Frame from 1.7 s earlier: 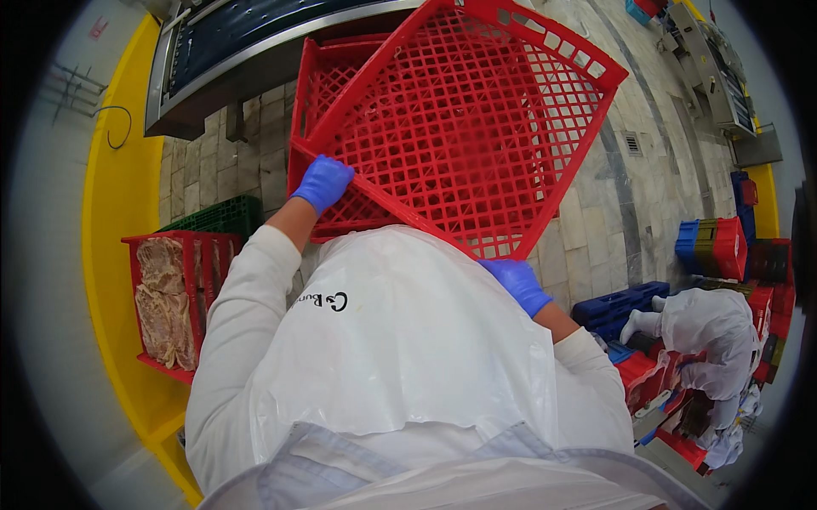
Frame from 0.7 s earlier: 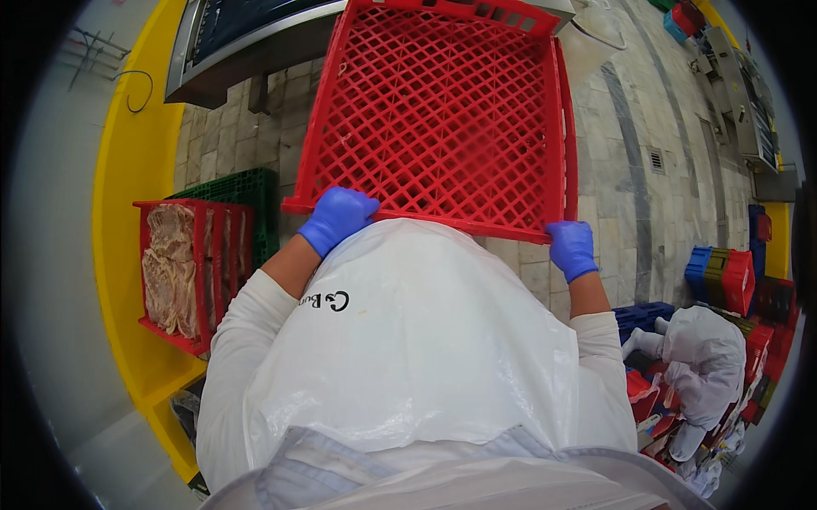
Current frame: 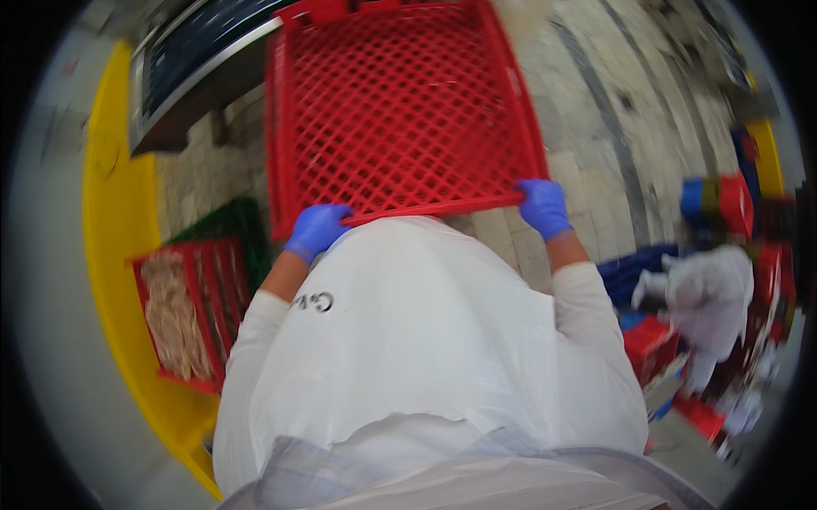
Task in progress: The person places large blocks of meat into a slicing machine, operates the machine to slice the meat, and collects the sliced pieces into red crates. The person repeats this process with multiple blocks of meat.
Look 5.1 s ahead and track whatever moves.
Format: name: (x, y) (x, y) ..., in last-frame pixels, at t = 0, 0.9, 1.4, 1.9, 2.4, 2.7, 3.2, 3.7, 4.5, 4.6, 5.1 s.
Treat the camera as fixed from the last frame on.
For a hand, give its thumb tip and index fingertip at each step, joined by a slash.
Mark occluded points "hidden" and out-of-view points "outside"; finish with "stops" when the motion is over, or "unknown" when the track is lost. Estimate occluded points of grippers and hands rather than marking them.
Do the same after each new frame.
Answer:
empty red plastic crate: (398, 108) (414, 110) (401, 118) (372, 143) (372, 143) (372, 143) (372, 143) (372, 143) hidden hidden hidden
left hand: (355, 230)/(348, 216) (351, 220)/(348, 215) (319, 224)/(319, 196) (245, 330)/(240, 326) (322, 391)/(322, 391) (285, 375)/(289, 373) (301, 406)/(306, 407) (304, 403)/(311, 403) (248, 406)/(255, 407) (232, 402)/(239, 405) (203, 388)/(206, 393)
right hand: (524, 197)/(517, 189) (512, 193)/(508, 183) (509, 195)/(508, 179) (480, 239)/(494, 207) (394, 294)/(399, 290) (258, 224)/(259, 216) (213, 246)/(212, 244) (220, 277)/(225, 271) (159, 276)/(163, 271) (154, 279)/(156, 271) (154, 274)/(156, 262)

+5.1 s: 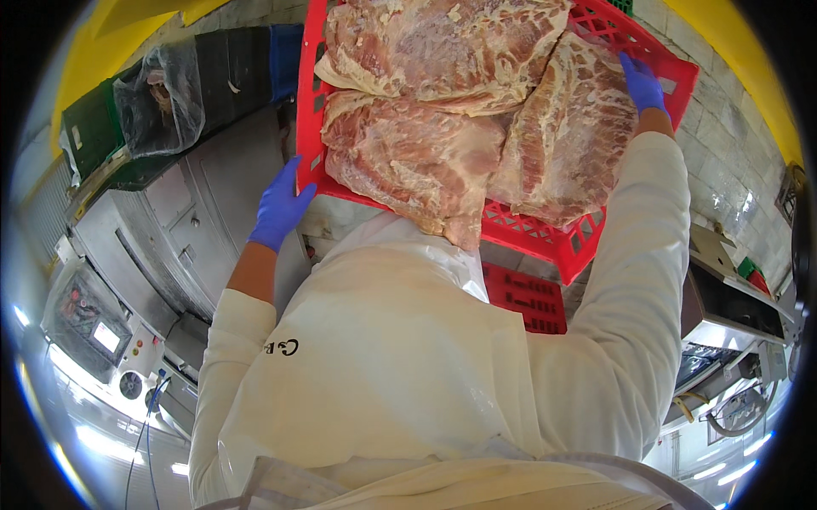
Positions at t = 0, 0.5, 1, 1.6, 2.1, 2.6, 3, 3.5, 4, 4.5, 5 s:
large slab of pork belly: (568, 130) (570, 132) (559, 141) (563, 198) (577, 284) (581, 269) (552, 285) (284, 390) (145, 318) (180, 284) (180, 284)
left hand: (313, 187)/(298, 158) (299, 187)/(281, 161) (313, 109)/(296, 104) (316, 104)/(301, 98) (511, 270)/(546, 220) (510, 303)/(540, 259) (475, 295)/(485, 253) (273, 381)/(245, 349) (182, 374)/(167, 381) (201, 334)/(188, 337) (202, 392)/(200, 398)
right hand: (620, 55)/(632, 57) (609, 49)/(617, 48) (582, 35)/(582, 32) (529, 165)/(550, 166) (511, 310)/(526, 301) (586, 302)/(621, 266) (558, 318)/(621, 305) (355, 402)/(345, 434) (126, 360)/(107, 347) (183, 258)/(175, 248) (164, 237)/(160, 237)

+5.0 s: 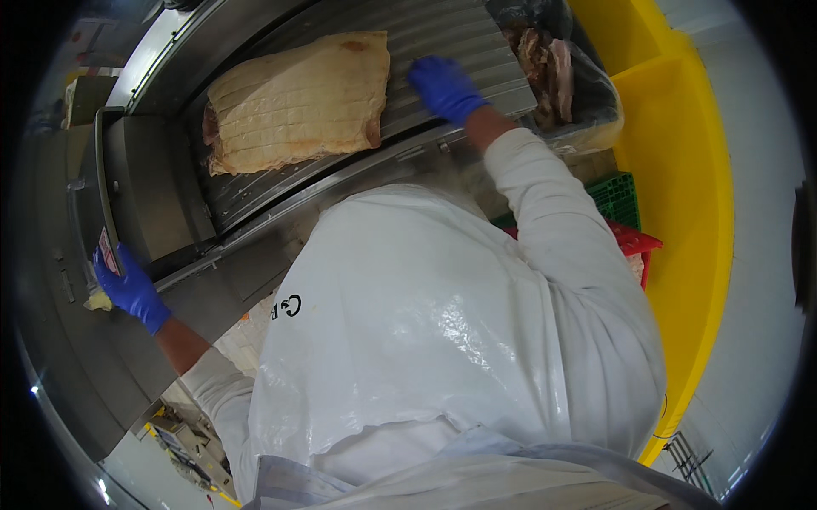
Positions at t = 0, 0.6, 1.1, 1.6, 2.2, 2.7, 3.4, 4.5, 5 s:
large slab of pork belly: (300, 102) (300, 102) (300, 102) (300, 103) (301, 88) (311, 75) stops
pale strip of meat trimming: (562, 79) (567, 78) (555, 62) (536, 59) stops
left hand: (120, 241)/(102, 241) (107, 241)/(89, 249) (111, 244)/(92, 251) (116, 230)/(98, 239) (114, 231)/(102, 243) (118, 216)/(101, 230) (116, 220)/(104, 237) (116, 221)/(101, 240) (113, 228)/(105, 242)
right hand: (423, 89)/(412, 75) (572, 47)/(571, 40) (556, 56)/(549, 54) (401, 85)/(397, 101) (379, 30)/(367, 48) (404, 12)/(398, 33) stops

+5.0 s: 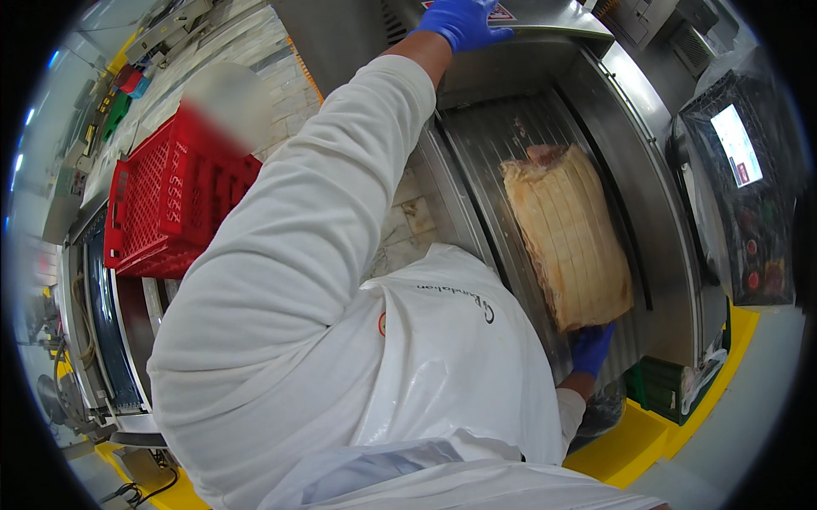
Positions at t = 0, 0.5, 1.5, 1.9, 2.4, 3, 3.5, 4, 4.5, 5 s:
left hand: (509, 29)/(491, 6) (515, 32)/(506, 17) (510, 31)/(491, 5) (515, 32)/(503, 12) (513, 33)/(495, 9) (511, 31)/(491, 3) stops

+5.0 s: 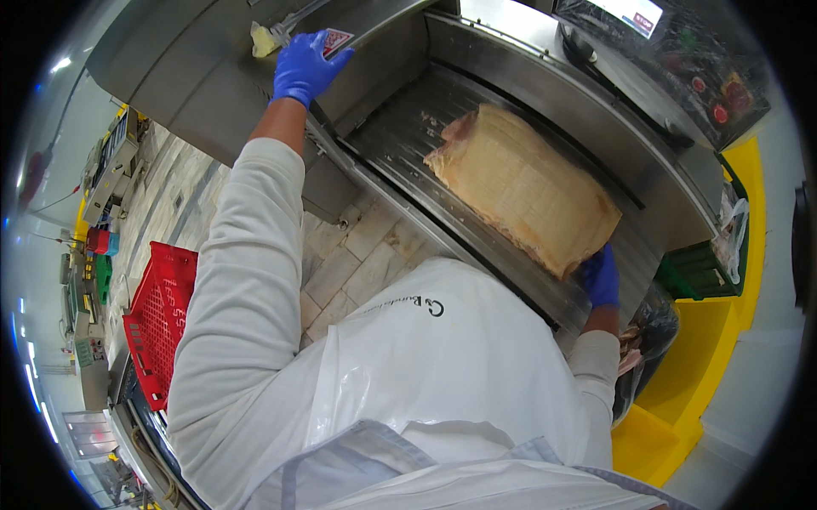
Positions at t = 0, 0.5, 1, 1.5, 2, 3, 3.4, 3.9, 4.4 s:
large slab of pork belly: (526, 189) (525, 189) (526, 190) (526, 191) (525, 190) (526, 190) (525, 191) (528, 195) (537, 203)
left hand: (349, 52)/(327, 31) (355, 47)/(342, 35) (357, 48)/(342, 36) (355, 48)/(340, 35) (356, 48)/(343, 35) (347, 50)/(323, 31) (343, 51)/(319, 34) (437, 136)/(431, 113) (445, 170)/(439, 172)

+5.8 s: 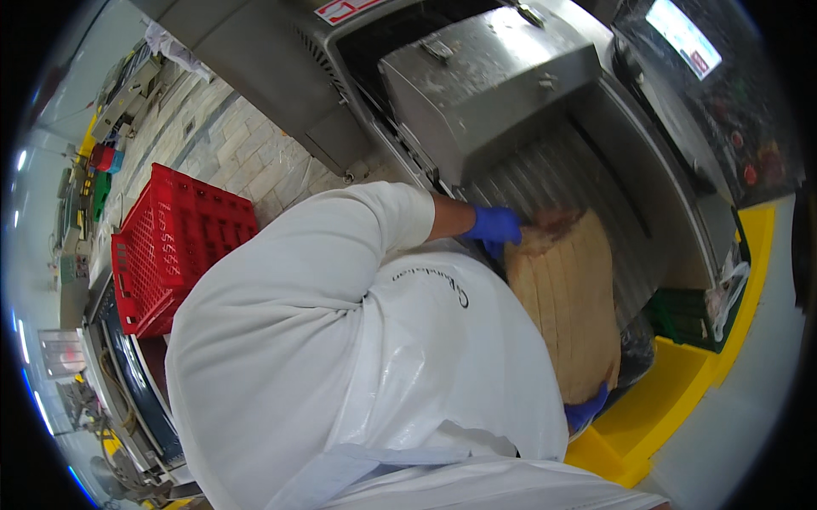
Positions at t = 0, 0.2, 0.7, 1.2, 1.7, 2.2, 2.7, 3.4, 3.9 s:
large slab of pork belly: (566, 306) (583, 327) (614, 277) (476, 74) (433, 43) (432, 51) (423, 37) stops
narrow end piece of pork: hidden hidden hidden hidden (491, 127) (491, 127) (491, 127) (520, 117) (555, 71)
left hand: (520, 242)/(519, 241) (558, 251)/(556, 248) (570, 170)/(570, 159) (434, 71)/(444, 65) (426, 84)/(422, 83) (432, 82)/(404, 63) (473, 150)/(494, 113) (482, 138)/(488, 121) (503, 74)/(521, 70)
right hand: (603, 389)/(600, 381) (612, 405)/(613, 397) (647, 384)/(664, 378) (754, 270)/(757, 249) (550, 34)/(566, 43) (579, 192)/(603, 163) (578, 175)/(601, 152) (565, 158)/(589, 138) (567, 141)/(623, 130)

